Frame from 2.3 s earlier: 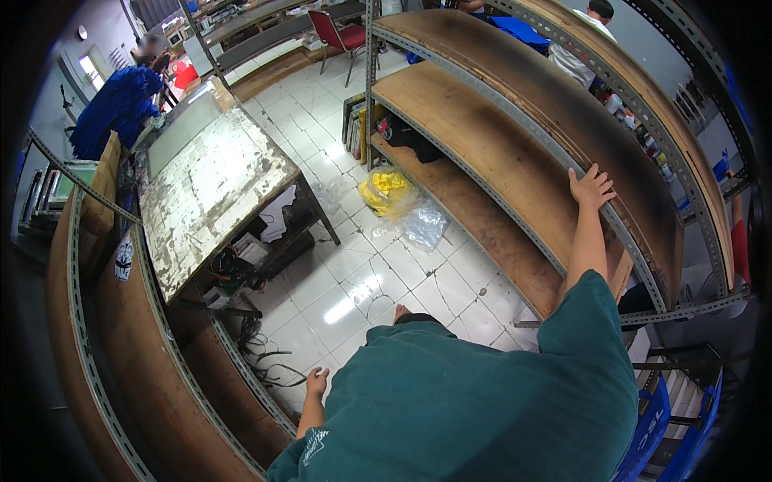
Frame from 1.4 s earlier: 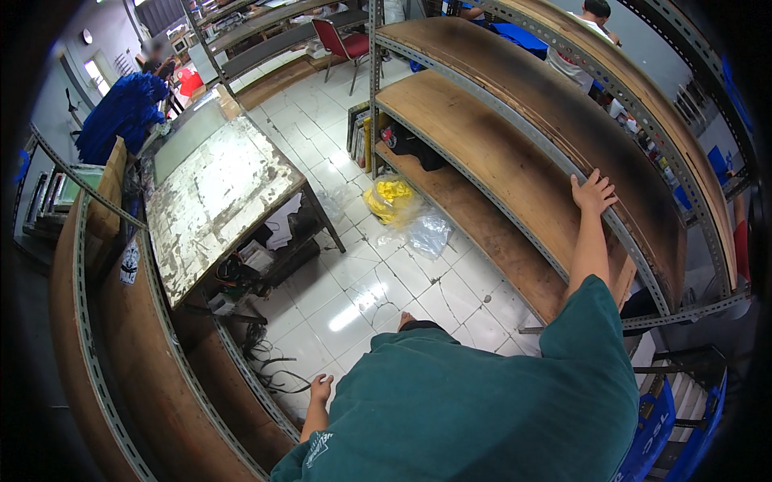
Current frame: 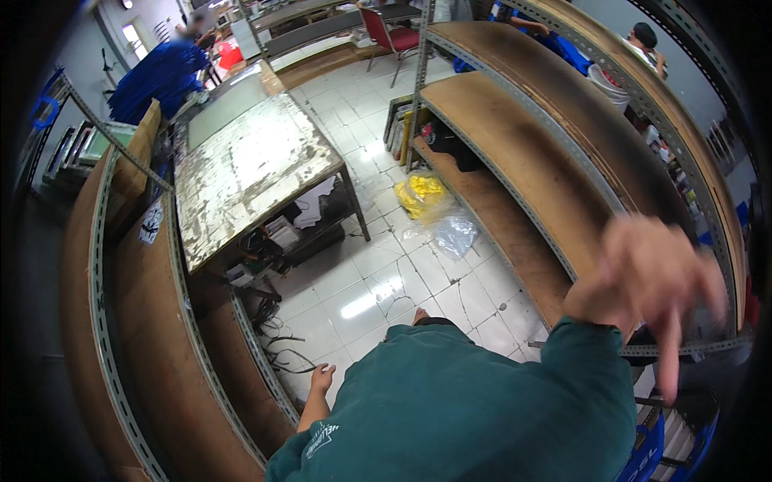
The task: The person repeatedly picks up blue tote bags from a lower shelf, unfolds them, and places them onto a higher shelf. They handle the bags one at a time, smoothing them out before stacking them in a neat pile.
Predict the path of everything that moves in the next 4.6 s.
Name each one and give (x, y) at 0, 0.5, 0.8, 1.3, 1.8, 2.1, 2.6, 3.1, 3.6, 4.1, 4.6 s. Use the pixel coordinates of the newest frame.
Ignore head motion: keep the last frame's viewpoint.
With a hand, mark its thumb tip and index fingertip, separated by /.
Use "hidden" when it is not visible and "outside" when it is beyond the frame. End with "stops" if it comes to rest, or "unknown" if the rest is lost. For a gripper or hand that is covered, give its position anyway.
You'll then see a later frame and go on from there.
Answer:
blue DSL tote bag: (567, 51) (567, 51) (567, 51) (567, 51) (567, 51) (621, 44) (508, 112) (387, 323) (257, 292) (277, 423) (304, 392)
left hand: (335, 367)/(328, 365) (335, 366)/(328, 364) (329, 353)/(322, 351) (352, 321)/(344, 318) (398, 281)/(388, 274) (443, 246)/(435, 239) (429, 193)/(451, 192) (283, 337)/(289, 312) (220, 334)/(206, 322) (293, 344)/(281, 342) outside/(328, 455)
right hand: (655, 346)/(678, 254) (660, 458)/(651, 448) (663, 434)/(649, 423) (605, 144)/(614, 136) (533, 174)/(530, 133) (546, 153)/(538, 136) (559, 166)/(547, 150) (462, 194)/(444, 195) (325, 190)/(316, 176) (306, 244)/(291, 280) (259, 281)/(235, 290)

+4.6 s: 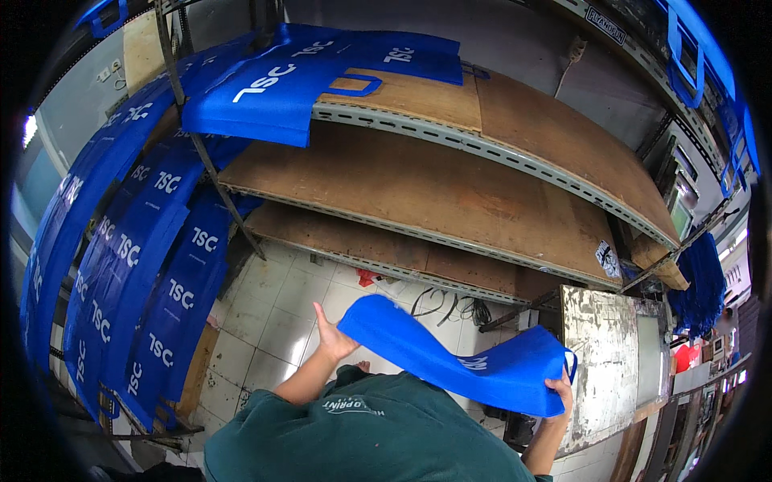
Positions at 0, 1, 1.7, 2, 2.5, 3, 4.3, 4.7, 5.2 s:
blue DSL tote bag: (458, 361) (418, 119) (328, 101) (330, 91) (330, 89) (330, 95) (395, 117) stops
left hand: (327, 300)/(373, 300) (258, 121)/(292, 40) (250, 120)/(269, 100) (252, 119)/(268, 101) (252, 121)/(267, 105) (255, 124)/(265, 108) (346, 234)/(356, 212) (416, 312)/(445, 296) (381, 374)/(396, 365)
right hand: (548, 382)/(551, 351) (633, 243)/(654, 200) (484, 163)/(495, 134) (476, 151)/(483, 127) (474, 148)/(485, 128) (470, 146)/(480, 127) (565, 388)/(571, 390) unknown

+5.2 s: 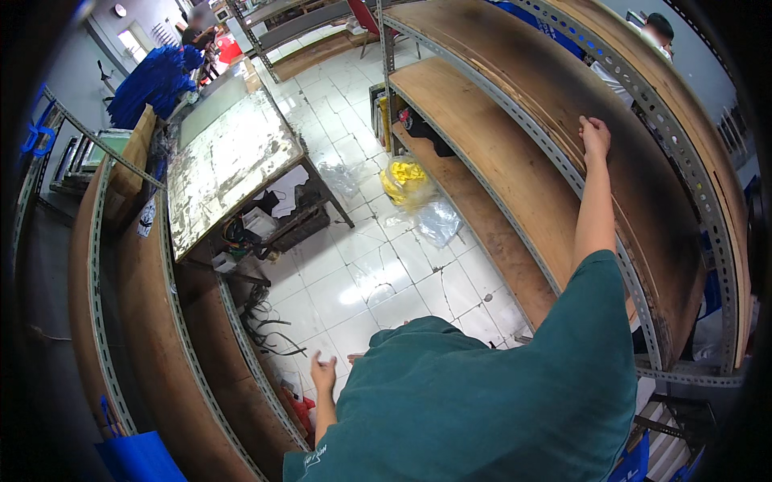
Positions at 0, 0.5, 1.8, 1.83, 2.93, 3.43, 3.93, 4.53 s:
blue DSL tote bag: (545, 30) (545, 30) (540, 70) (539, 70) (327, 79) (242, 234) (240, 348) (118, 395)
left hand: (335, 361)/(319, 353) (332, 412)/(323, 412) (339, 385)/(327, 380) (341, 384)/(329, 379) (278, 232)/(316, 199) (167, 264)/(148, 225) (174, 356)/(164, 335) (112, 449)/(88, 430)
right hand: (581, 115)/(587, 118) (611, 113)/(607, 126) (523, 110)/(523, 91) (522, 107)/(518, 89) outside (449, 142)/(405, 141) (324, 234)/(322, 230) (120, 195)/(111, 181)

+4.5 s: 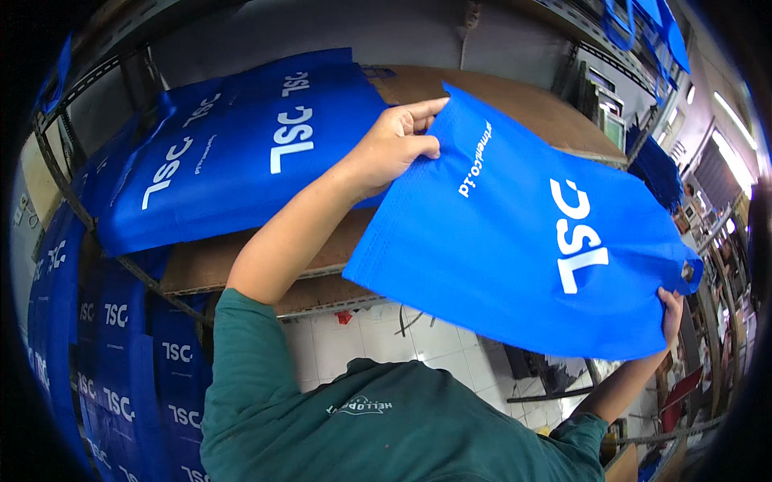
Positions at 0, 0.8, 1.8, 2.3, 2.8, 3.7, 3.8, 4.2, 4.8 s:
blue DSL tote bag: (525, 235) (409, 36) (400, 64) (397, 64) (398, 58) (521, 124) stops
left hand: (438, 152)/(460, 109) (322, 58)/(320, 46) (311, 73)/(304, 64) (313, 142)/(312, 117) (341, 251)/(336, 217) (343, 320)/(339, 315) (355, 321)/(352, 317) (432, 380)/(436, 372) (425, 380)/(427, 369)
right hand: (664, 291)/(668, 266) (494, 73)/(497, 68) (459, 91)/(462, 81) (461, 82)/(469, 78) (461, 76)/(469, 71) (619, 445)/(619, 449) outside unknown

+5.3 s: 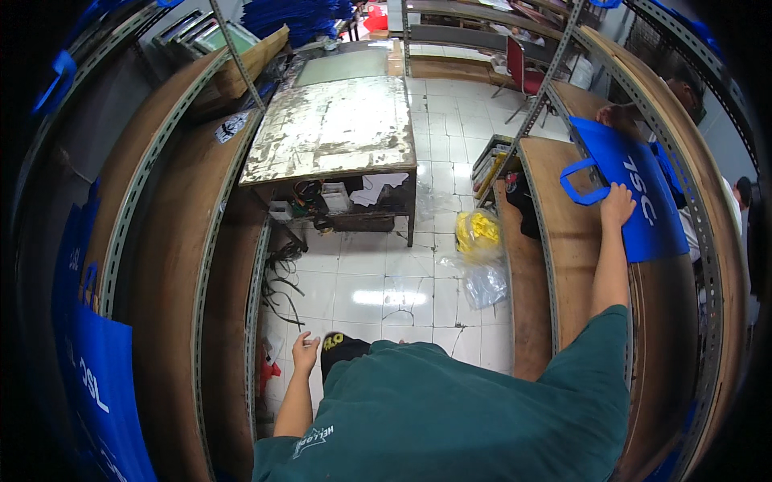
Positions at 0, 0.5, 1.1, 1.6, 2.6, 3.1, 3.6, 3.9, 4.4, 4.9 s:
blue DSL tote bag: (630, 190) (557, 169) (382, 83) (371, 180) (251, 197) (235, 178) (227, 213) stops
left hand: (318, 338)/(309, 332) (367, 288)/(370, 289) (363, 221)/(401, 217) (300, 165)/(305, 130) (145, 260)/(110, 230) (144, 296)/(125, 287) (143, 315)/(136, 309) (140, 318)/(134, 312) (132, 320)/(131, 313) (231, 340)/(173, 327)
right hand: (612, 190)/(614, 181) (561, 119)/(547, 105) (656, 65)/(644, 40) (583, 198)/(566, 173) (384, 113)/(368, 96) (340, 78)/(327, 69) (321, 90)/(312, 88) (310, 90)/(317, 89) (306, 92)/(320, 90) (315, 93)/(326, 88)

